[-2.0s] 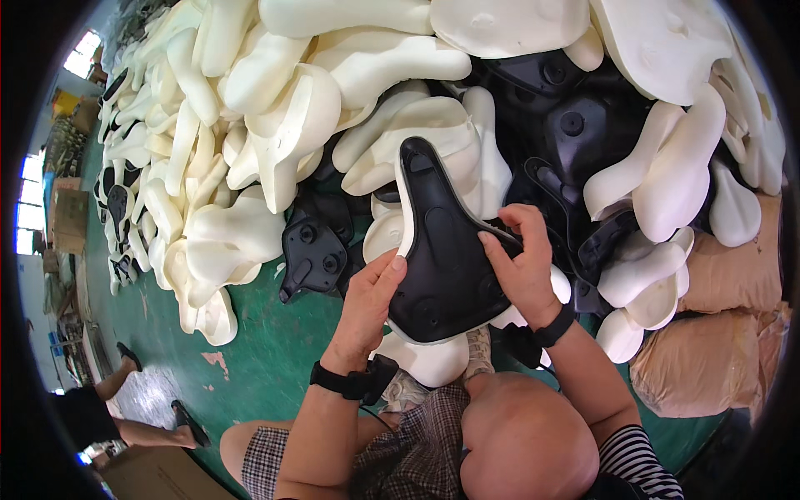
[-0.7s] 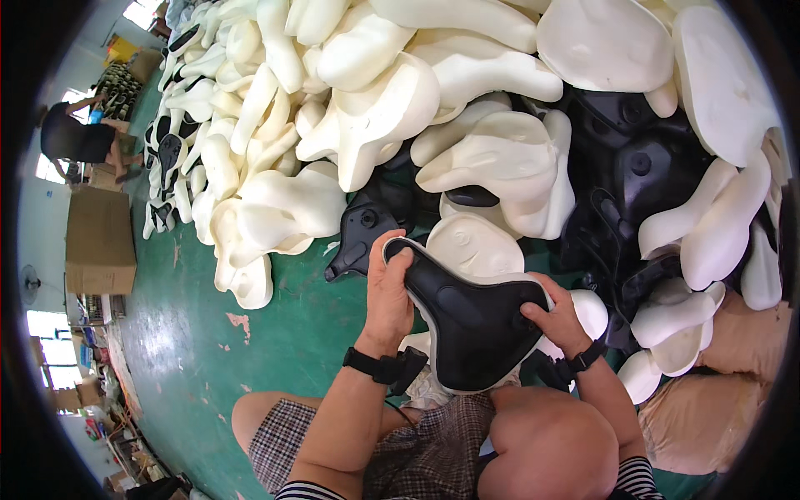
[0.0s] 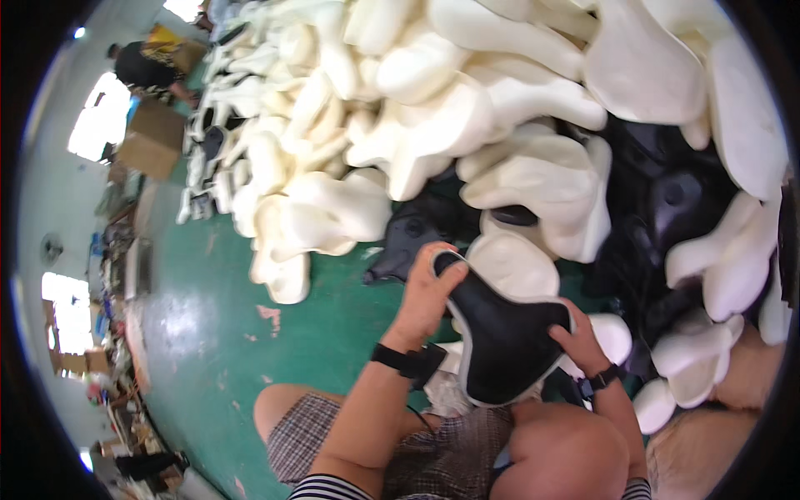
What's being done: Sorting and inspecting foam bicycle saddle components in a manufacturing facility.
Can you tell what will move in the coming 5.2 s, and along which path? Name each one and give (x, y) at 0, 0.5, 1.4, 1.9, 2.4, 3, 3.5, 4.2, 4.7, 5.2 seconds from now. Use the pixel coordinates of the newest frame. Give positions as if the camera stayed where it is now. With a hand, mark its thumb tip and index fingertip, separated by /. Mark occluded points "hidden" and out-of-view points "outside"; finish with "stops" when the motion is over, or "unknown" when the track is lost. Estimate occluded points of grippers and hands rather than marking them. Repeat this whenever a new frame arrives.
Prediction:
black saddle shell with white foam pad: (500, 337) (400, 378) (496, 378) stops
white foam saddle pad: (505, 367) (501, 364) (516, 360) (526, 359) (513, 298) (508, 280) (512, 251) (484, 254) (504, 271) (493, 279)
black plastic saddle shell: hidden hidden (638, 266) (649, 292) (612, 275) (636, 262) (547, 281) (524, 277) (500, 315) (495, 324)
left hand: (467, 267)/(459, 252) (410, 313)/(414, 295) (486, 311)/(473, 305) (496, 360)/(481, 343) (473, 318)/(472, 288) (476, 313)/(473, 291) (474, 268)/(494, 269) (451, 271)/(475, 264) (440, 243)/(423, 211) (443, 251)/(429, 226)
right hand: (551, 330)/(549, 304) (526, 355)/(532, 326) (643, 265)/(649, 235) (615, 265)/(616, 260) (609, 277)/(620, 263) (658, 265)/(662, 243) (579, 273)/(577, 256) (555, 278)/(564, 248) (557, 300)/(560, 269) (557, 313)/(558, 277)

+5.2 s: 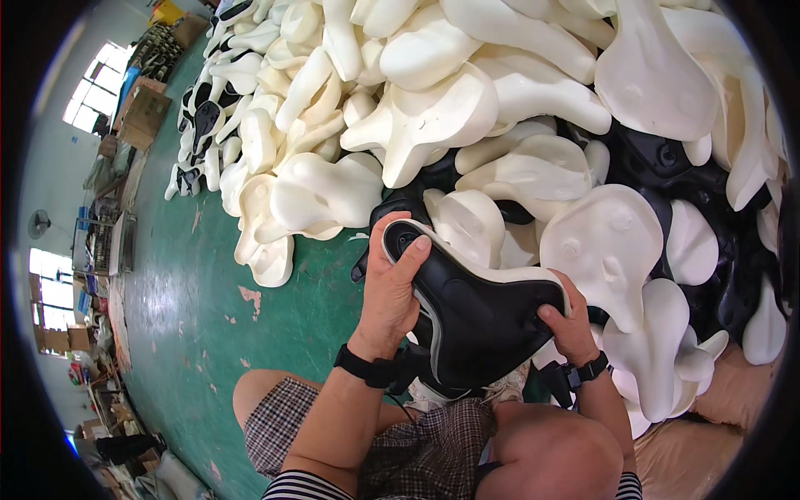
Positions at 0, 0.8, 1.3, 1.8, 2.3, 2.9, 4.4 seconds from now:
white foam saddle pad: (475, 271) (463, 328) (480, 374) (480, 374) (480, 374) (480, 374) hidden
black plastic saddle shell: (475, 319) (465, 333) (508, 347) stops
white foam saddle pad: (604, 244) (604, 244) (578, 270) (568, 272) (519, 275) (541, 280) (522, 272)
black plastic saddle shell: hidden (644, 228) (644, 228) (644, 228) (609, 241) (618, 244) (518, 318)
left hand: (422, 240)/(409, 214) (406, 274)/(408, 262) (506, 319)/(513, 253) (512, 296)/(509, 266) (462, 293)/(454, 269) (481, 289)/(474, 273) (477, 246)/(459, 207)
right hand: (538, 310)/(539, 273) (519, 318)/(513, 302) (569, 280)/(565, 274) (650, 253)/(638, 257) (639, 252)/(653, 241) (648, 269)/(653, 252) (570, 319)/(563, 289)

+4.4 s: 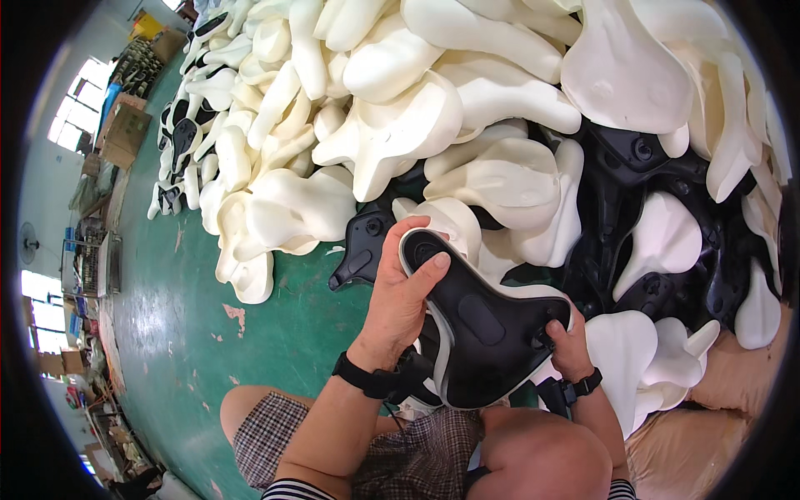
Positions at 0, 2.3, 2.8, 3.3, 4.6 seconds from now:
white foam saddle pad: (481, 285) (429, 409) stops
black plastic saddle shell: (488, 327) (452, 386) stops
white foam saddle pad: (448, 222) (368, 242) (430, 293) (465, 261) (457, 277)
black plastic saddle shell: hidden (539, 310) (605, 283) (491, 284) (458, 323)
left hand: (442, 256)/(423, 218) (353, 288)/(364, 268) (365, 288)/(373, 263) (446, 279)/(450, 262) (395, 236)/(379, 210)
right hand: (547, 322)/(539, 292) (558, 294)/(568, 268) (635, 293)/(647, 268) (529, 277)/(530, 258) (522, 309)/(517, 272)

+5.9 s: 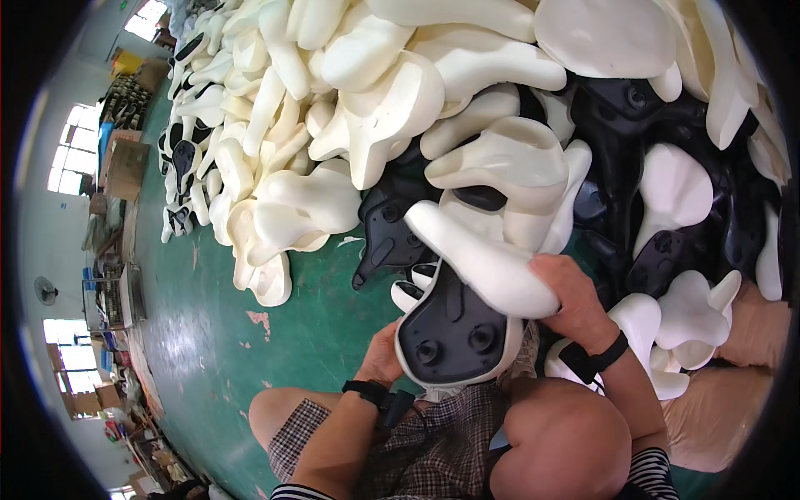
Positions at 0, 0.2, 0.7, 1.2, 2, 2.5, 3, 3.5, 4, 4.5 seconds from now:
white foam saddle pad: (460, 344) (462, 352) outside hidden hidden hidden hidden hidden hidden hidden
black plastic saddle shell: (452, 335) (459, 342) (359, 418) hidden hidden hidden hidden hidden hidden hidden
white foam saddle pad: (485, 262) (488, 279) (416, 268) hidden hidden hidden hidden hidden hidden hidden
white foam saddle pad: (472, 219) (472, 219) (472, 219) (472, 219) (469, 236) (425, 259) (398, 248) (410, 253) (434, 233) (416, 246)
black plastic saddle shell: hidden hidden hidden hidden hidden hidden (598, 240) (484, 246) (456, 306) (449, 313)
white foam saddle pad: (556, 206) (556, 206) (556, 206) (556, 206) (545, 216) (506, 259) stops
left hand: (410, 324)/(430, 319) (409, 330)/(431, 320) (304, 344)/(327, 293) (52, 145)/(92, 104) (468, 276)/(462, 274) (367, 276)/(363, 263) (393, 268)/(378, 245) (397, 275)/(387, 250) (413, 272)/(406, 239) (395, 262)/(384, 241)
right hand: (536, 308)/(529, 270) (537, 309)/(533, 271) (515, 315)/(480, 245) (278, 162)/(264, 41) (558, 230)/(555, 236) (583, 263)/(591, 234) (584, 253)/(600, 209) (492, 292)/(484, 235) (484, 270)/(464, 252) (446, 351)/(425, 346)

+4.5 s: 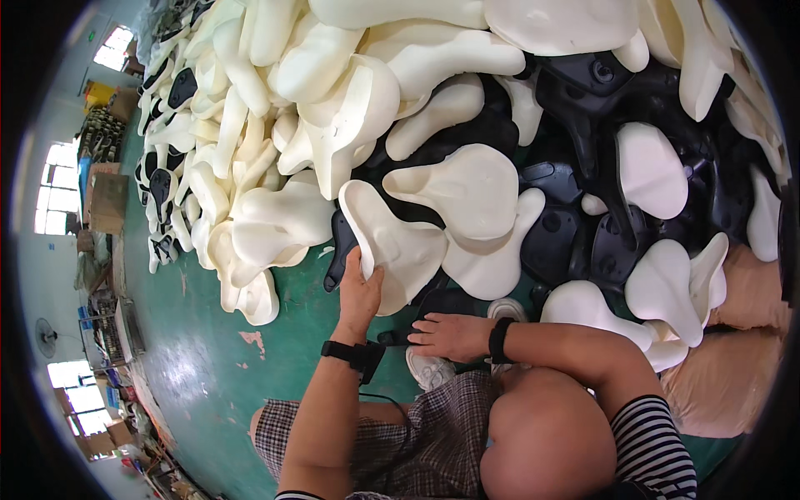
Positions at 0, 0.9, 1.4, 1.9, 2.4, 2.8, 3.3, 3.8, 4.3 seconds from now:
white foam saddle pad: (394, 250) (103, 306) hidden hidden hidden (154, 384) (265, 288) (332, 293) (353, 329)
black plastic saddle shell: (438, 312) (420, 349) hidden outside (512, 360) hidden (256, 313) (297, 315) (316, 358)
left hand: (376, 268)/(363, 248) (106, 342)/(107, 323) unknown
right hand: (439, 350)/(417, 348) (442, 304)/(441, 300) unknown

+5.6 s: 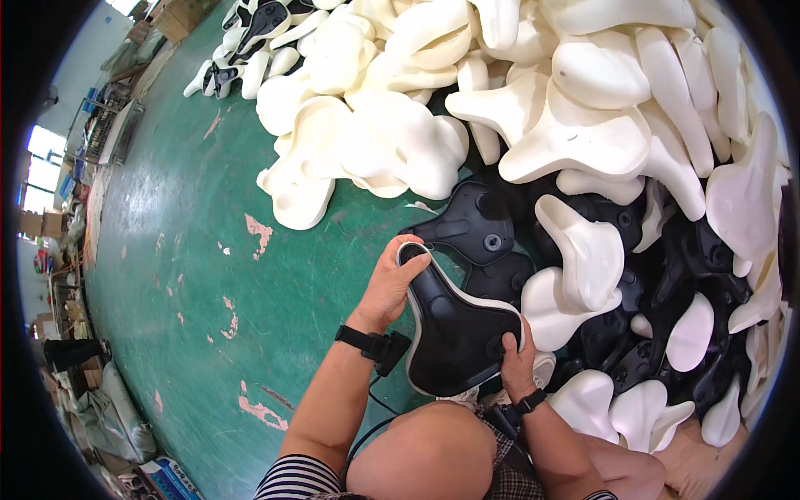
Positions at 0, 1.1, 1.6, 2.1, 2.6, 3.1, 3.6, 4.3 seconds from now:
white foam saddle pad: (452, 327) (419, 355) (419, 355) (419, 355) (419, 355) (419, 355) hidden hidden
black plastic saddle shell: (456, 335) (433, 335) (433, 335) (433, 335) (433, 335) (433, 335) (433, 335) hidden
white foam saddle pad: (584, 254) (439, 310) (386, 308) (392, 310) (446, 254) (435, 258) (447, 307) (401, 326)
black plastic saddle shell: (500, 278) (500, 278) (483, 297) (472, 314) (476, 273) (468, 272) (453, 319) (397, 326)
left hand: (428, 257)/(422, 244) (418, 298)/(416, 281) (348, 294)/(354, 290) (364, 309)/(366, 290) (431, 260)/(444, 248) (428, 256)/(436, 239) (427, 234)/(422, 217) (376, 258)/(362, 238)
right hand: (506, 334)/(513, 313) (485, 278)/(492, 276) (487, 278)/(489, 274) (500, 299)/(504, 285) (526, 267)/(524, 254) (519, 276)/(516, 266) (501, 315)/(505, 292) (548, 289)/(565, 265)

